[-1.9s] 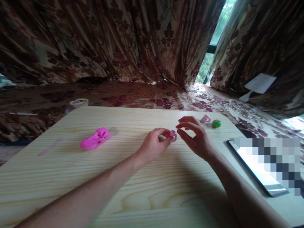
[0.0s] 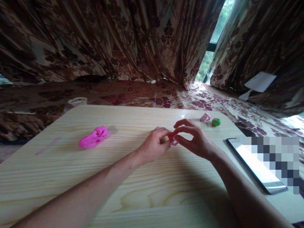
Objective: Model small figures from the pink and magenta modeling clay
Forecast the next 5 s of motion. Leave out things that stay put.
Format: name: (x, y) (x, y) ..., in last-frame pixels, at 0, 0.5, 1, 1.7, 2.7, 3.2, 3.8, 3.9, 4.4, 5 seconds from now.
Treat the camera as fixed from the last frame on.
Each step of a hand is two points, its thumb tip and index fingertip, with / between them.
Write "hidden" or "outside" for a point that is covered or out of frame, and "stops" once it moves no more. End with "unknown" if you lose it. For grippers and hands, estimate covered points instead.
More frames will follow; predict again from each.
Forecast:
small pink clay figure: (174, 140) (175, 144) (176, 141) (176, 142) (172, 134) stops
left hand: (175, 141)/(177, 142) (178, 144)/(179, 147) (177, 142)/(180, 144) (178, 143)/(180, 146) (173, 138)/(174, 134) stops

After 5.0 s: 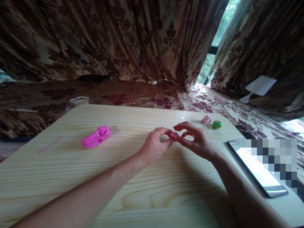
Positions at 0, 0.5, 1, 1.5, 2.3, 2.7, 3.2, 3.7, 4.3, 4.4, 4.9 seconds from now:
small pink clay figure: (174, 136) (174, 136) (173, 129) (183, 121) stops
left hand: (175, 139)/(176, 136) (175, 139)/(176, 134) (174, 131)/(176, 129) (173, 114)/(172, 117) (181, 119)/(177, 126) (180, 118)/(179, 124) (179, 120)/(181, 119) (178, 121)/(179, 120) (179, 120)/(180, 120) (179, 120)/(179, 118) (182, 123)/(179, 124)
right hand: (177, 138)/(174, 131) (178, 137)/(174, 135) (175, 136)/(173, 132) (183, 125)/(181, 122) (181, 127)/(180, 126) stops

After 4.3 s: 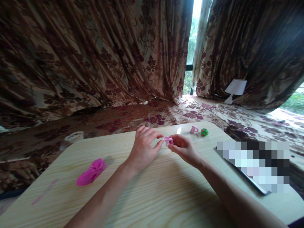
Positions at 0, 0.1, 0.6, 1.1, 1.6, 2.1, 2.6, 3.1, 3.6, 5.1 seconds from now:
small pink clay figure: (168, 141) (169, 141) (168, 141) (168, 141) (168, 140) (167, 146) (169, 150) (170, 150) (167, 145) (195, 132)
left hand: (163, 140)/(164, 139) (163, 139)/(163, 137) (166, 141)/(164, 142) (165, 140)/(165, 141) (165, 142)/(166, 139) (166, 147)/(167, 145) (171, 153)/(171, 150) (170, 152)/(170, 152) (166, 146)/(168, 145) (167, 152)/(168, 148)
right hand: (169, 145)/(168, 143) (169, 145)/(168, 142) (169, 145)/(167, 142) (168, 145)/(168, 142) (169, 145)/(168, 142) (172, 142)/(168, 142) (171, 146)/(169, 149) (172, 143)/(169, 146) (171, 142)/(168, 146) (198, 134)/(197, 133)

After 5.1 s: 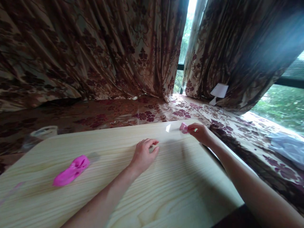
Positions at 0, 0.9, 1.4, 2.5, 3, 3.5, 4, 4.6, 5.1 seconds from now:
small pink clay figure: (185, 129) (186, 130) (186, 129) (161, 137) (163, 138) (165, 139) (184, 129) (183, 131) (189, 119)
left hand: (158, 148)/(159, 144) (157, 148)/(160, 147) (157, 148)/(160, 147) (157, 139)/(160, 142) (156, 139)/(159, 141) (155, 139)/(162, 141) (154, 141)/(156, 140) (155, 143)/(159, 144) (157, 144)/(160, 146)
right hand: (188, 130)/(186, 130) (190, 133)/(187, 130) (189, 132)/(187, 128) (161, 140)/(160, 142) (162, 142)/(159, 140) (163, 142)/(160, 142) (184, 132)/(187, 136) (184, 133)/(185, 134) (191, 120)/(191, 121)

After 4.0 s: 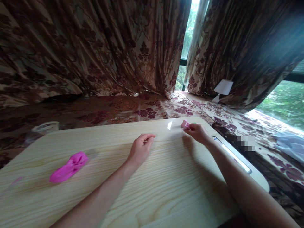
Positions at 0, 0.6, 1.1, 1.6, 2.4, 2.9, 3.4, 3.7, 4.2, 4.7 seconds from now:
small pink clay figure: (186, 127) (185, 128) (191, 116) (176, 116) (178, 122) stops
small pink clay figure with loop: (184, 124) (184, 124) (184, 124) (184, 124) (184, 124) (184, 124) (184, 124) (185, 125) (160, 140) (167, 140)
left hand: (154, 138)/(156, 137) (155, 141)/(159, 142) (157, 142)/(160, 143) (157, 142)/(160, 143) (157, 142)/(161, 143) (157, 142)/(161, 143) (157, 142)/(161, 144) (157, 142)/(161, 143) (164, 143)/(165, 136) (167, 145)/(167, 138)
right hand: (185, 129)/(189, 134) (186, 131)/(186, 132) (193, 118)/(193, 119) (179, 117)/(179, 117) (177, 122)/(180, 122) (177, 122)/(180, 124) (184, 120)/(183, 118) (189, 124)/(186, 117) (166, 141)/(161, 138) (167, 137)/(166, 140)

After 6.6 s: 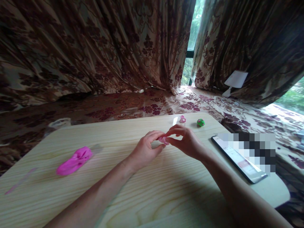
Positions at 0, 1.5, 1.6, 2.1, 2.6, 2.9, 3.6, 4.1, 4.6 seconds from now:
left hand: (165, 144)/(168, 137) (165, 138)/(166, 137) (166, 139)/(167, 137) (165, 141)/(168, 140) (166, 141)/(169, 138) (167, 140)/(170, 140) (165, 139)/(168, 139) (167, 142)/(170, 143) (167, 142)/(168, 141)
right hand: (167, 139)/(165, 139) (172, 137)/(162, 137) (172, 138)/(162, 137) (173, 139)/(159, 137) (174, 138)/(160, 138) (175, 139)/(160, 137) (177, 138)/(162, 137) (173, 139)/(158, 138) (173, 140)/(159, 140)

